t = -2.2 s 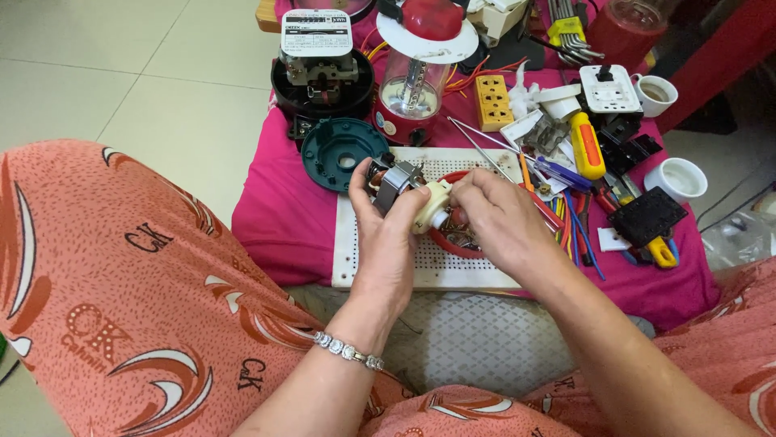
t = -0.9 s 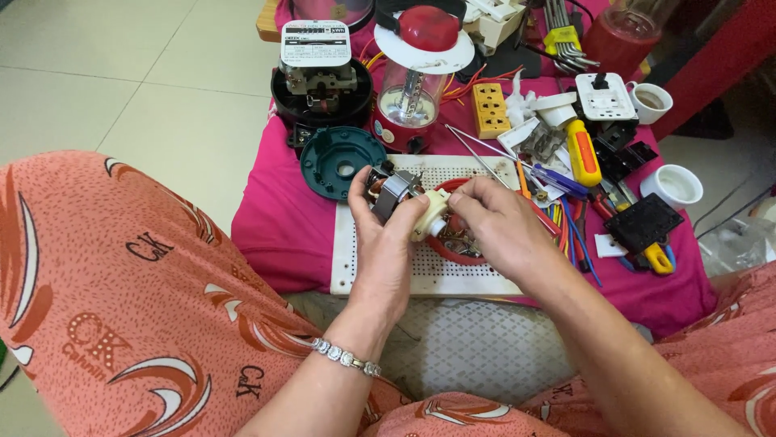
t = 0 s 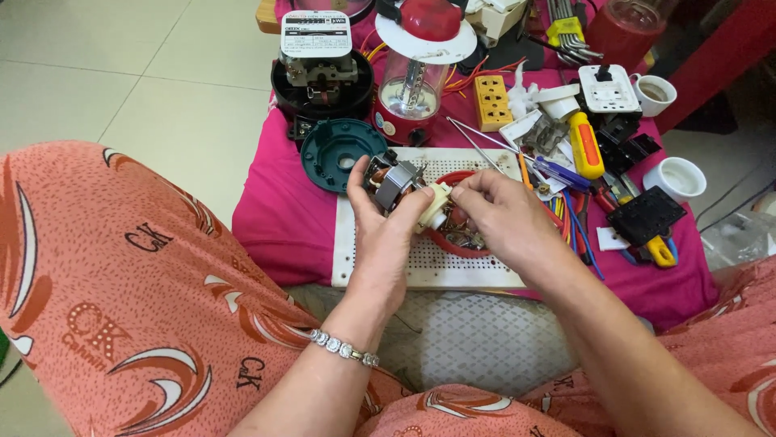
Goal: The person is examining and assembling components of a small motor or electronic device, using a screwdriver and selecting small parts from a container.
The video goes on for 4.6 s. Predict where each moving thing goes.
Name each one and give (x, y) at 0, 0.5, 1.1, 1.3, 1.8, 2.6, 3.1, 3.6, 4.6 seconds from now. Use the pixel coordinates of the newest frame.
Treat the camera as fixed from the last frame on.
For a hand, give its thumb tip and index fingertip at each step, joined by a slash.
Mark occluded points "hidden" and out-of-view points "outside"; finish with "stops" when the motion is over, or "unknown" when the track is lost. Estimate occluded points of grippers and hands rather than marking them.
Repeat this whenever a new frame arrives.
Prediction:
small electric motor with cream gearbox: (406, 191) (397, 195) (389, 193) (382, 192) (351, 153) (322, 155) stops
long red-handled screwdriver: (508, 175) (508, 175) (528, 178) (523, 180) (522, 196) (473, 217) (471, 219) (474, 222) (467, 222)
left hand: (432, 191)/(363, 158) (411, 181)/(356, 167) (390, 168)/(354, 172) (375, 157)/(352, 171) (347, 128)/(346, 132) (333, 131)/(303, 136) (335, 132)/(309, 131) (335, 132)/(298, 128) (332, 136)/(300, 130)
right hand: (459, 196)/(453, 207) (478, 177)/(490, 183) (538, 189)/(536, 180) (530, 197)/(533, 188) (542, 211)/(520, 207) (485, 249)/(470, 221) (481, 251)/(467, 225) (484, 264)/(485, 242) (483, 261)/(483, 243)

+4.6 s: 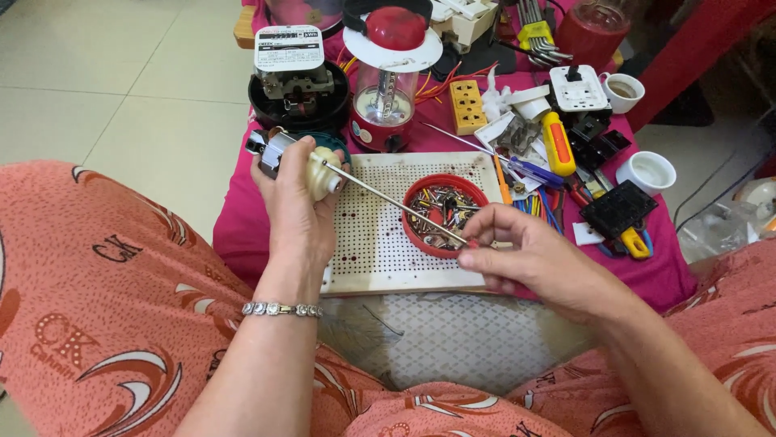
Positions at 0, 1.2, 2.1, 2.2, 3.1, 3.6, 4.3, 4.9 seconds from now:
small electric motor with cream gearbox: (297, 164) (299, 162) (300, 161) (300, 161) (294, 146) (293, 159) (282, 143) (284, 148)
long red-handled screwdriver: (436, 226) (432, 224) (435, 226) (435, 226) (445, 207) (429, 213) (425, 213) (420, 218)
left hand: (306, 144)/(277, 139) (311, 143)/(280, 135) (312, 142)/(287, 136) (312, 141)/(288, 135) (246, 133)/(289, 129) (263, 129)/(286, 136) (239, 137)/(285, 122) (247, 141)/(298, 132)
right hand: (464, 262)/(464, 244) (475, 236)/(457, 249) (472, 244)/(443, 228) (473, 245)/(442, 233) (475, 237)/(451, 216) (459, 249)/(449, 232) (457, 248)/(439, 224) (452, 253)/(433, 227)

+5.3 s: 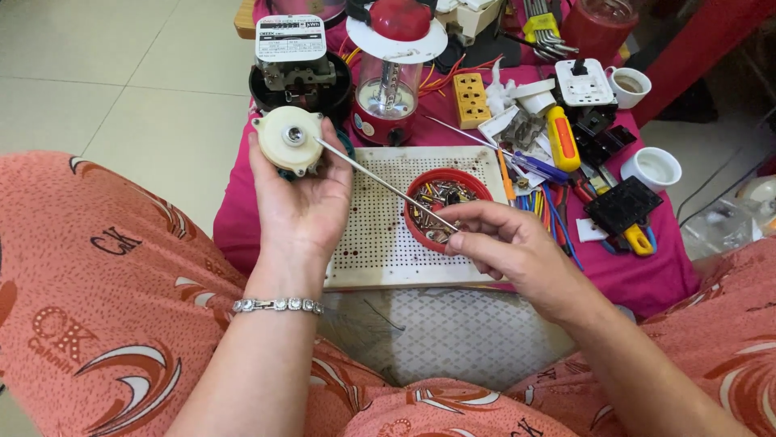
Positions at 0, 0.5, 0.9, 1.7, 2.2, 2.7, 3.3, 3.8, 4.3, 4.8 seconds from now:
small electric motor with cream gearbox: (290, 140) (305, 153) (306, 155) (286, 146) (282, 150) (283, 153) (285, 155) (289, 152) (291, 148) (291, 146)
left hand: (252, 130)/(303, 124) (291, 125)/(308, 129) (292, 126)/(312, 133) (291, 127)/(280, 129) (285, 129)/(279, 140) (283, 132)/(282, 138) (285, 133)/(285, 145) (295, 132)/(288, 138) (300, 131)/(287, 134) (303, 116)/(274, 137)
right hand: (456, 244)/(437, 217) (463, 238)/(442, 218) (464, 241)/(441, 220) (463, 242)/(443, 220) (461, 238)/(440, 216) (461, 240)/(442, 219) (457, 243)/(439, 216) (461, 243)/(456, 230) (469, 234)/(462, 234) (469, 234)/(467, 231)

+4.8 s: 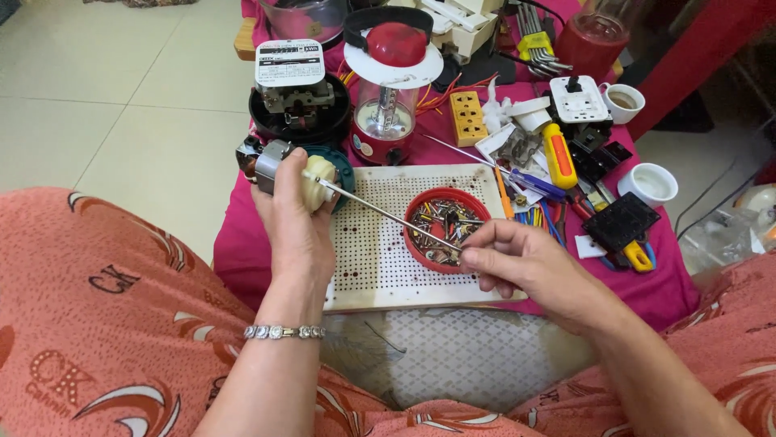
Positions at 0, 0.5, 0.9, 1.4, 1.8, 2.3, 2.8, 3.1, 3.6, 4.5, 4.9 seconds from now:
long red-handled screwdriver: (429, 235) (425, 239) (425, 242) (418, 240) (415, 243) (416, 244) (415, 246) (412, 261) (415, 246) (422, 222) (417, 228)
left hand: (300, 147)/(272, 163) (298, 153)/(264, 163) (298, 162)/(278, 157) (292, 161)/(266, 153) (291, 162)/(269, 158) (294, 161)/(272, 155) (294, 159)/(275, 152) (289, 155)/(281, 146) (281, 158)/(295, 156) (276, 150)/(282, 161) (295, 158)/(282, 166)
right hand: (467, 257)/(465, 253) (464, 263)/(459, 257) (479, 266)/(460, 251) (469, 245)/(445, 250) (461, 259)/(440, 254) (461, 257)/(440, 259) (452, 267)/(428, 255) (453, 272)/(415, 278) (448, 259)/(425, 255) (453, 253)/(441, 226) (450, 259)/(436, 233)

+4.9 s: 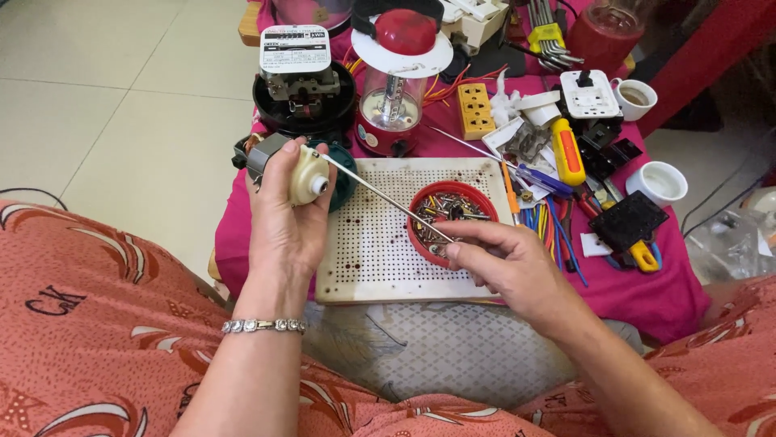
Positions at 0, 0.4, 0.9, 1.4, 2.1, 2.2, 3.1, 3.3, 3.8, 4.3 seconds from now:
small electric motor with cream gearbox: (287, 168) (289, 167) (284, 165) (286, 165) (288, 161) (286, 157) (280, 154) stops
left hand: (297, 144)/(284, 152) (301, 145)/(274, 147) (301, 147)/(261, 141) (306, 146)/(258, 142) (305, 135)/(275, 138) (306, 138)/(259, 147) (308, 142)/(246, 144) (310, 140)/(247, 143) (312, 144)/(246, 143) (318, 145)/(256, 140)
right hand: (454, 254)/(440, 227) (455, 253)/(440, 230) (457, 254)/(448, 248) (459, 244)/(448, 253) (461, 239)/(444, 255) (458, 247)/(448, 239) (452, 258)/(444, 252) (456, 243)/(439, 262) (456, 239)/(444, 261) (454, 244)/(441, 270)

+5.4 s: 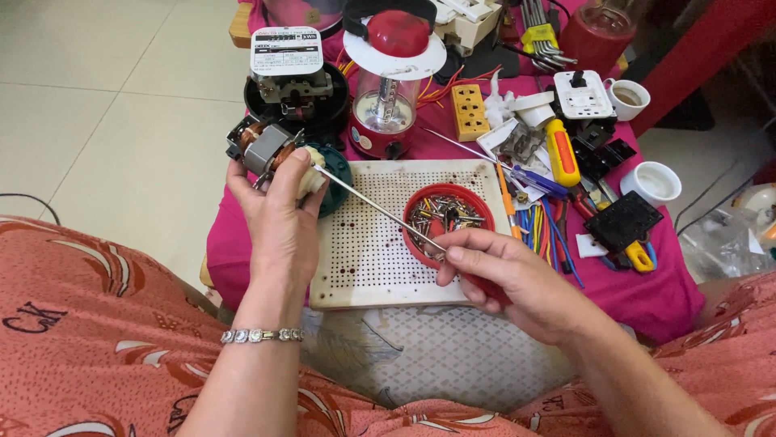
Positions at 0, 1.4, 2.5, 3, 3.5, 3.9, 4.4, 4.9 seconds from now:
small electric motor with cream gearbox: (276, 155) (276, 154) (278, 157) (277, 157) (280, 160) (290, 157) (309, 158) (325, 161)
long red-handled screwdriver: (413, 232) (405, 244) (407, 244) (407, 244) (428, 210) (481, 172) (493, 170) (507, 176)
left hand: (311, 145)/(245, 143) (296, 154)/(254, 145) (295, 155)/(255, 147) (294, 156)/(256, 148) (283, 146)/(260, 149) (295, 135)/(268, 143) (301, 135)/(290, 141) (324, 151)/(305, 138)
right hand: (454, 249)/(434, 242) (449, 266)/(411, 244) (450, 263)/(410, 243) (447, 261)/(410, 244) (460, 236)/(433, 220) (499, 196)/(483, 182) (512, 191)/(494, 185) (527, 189)/(508, 180)

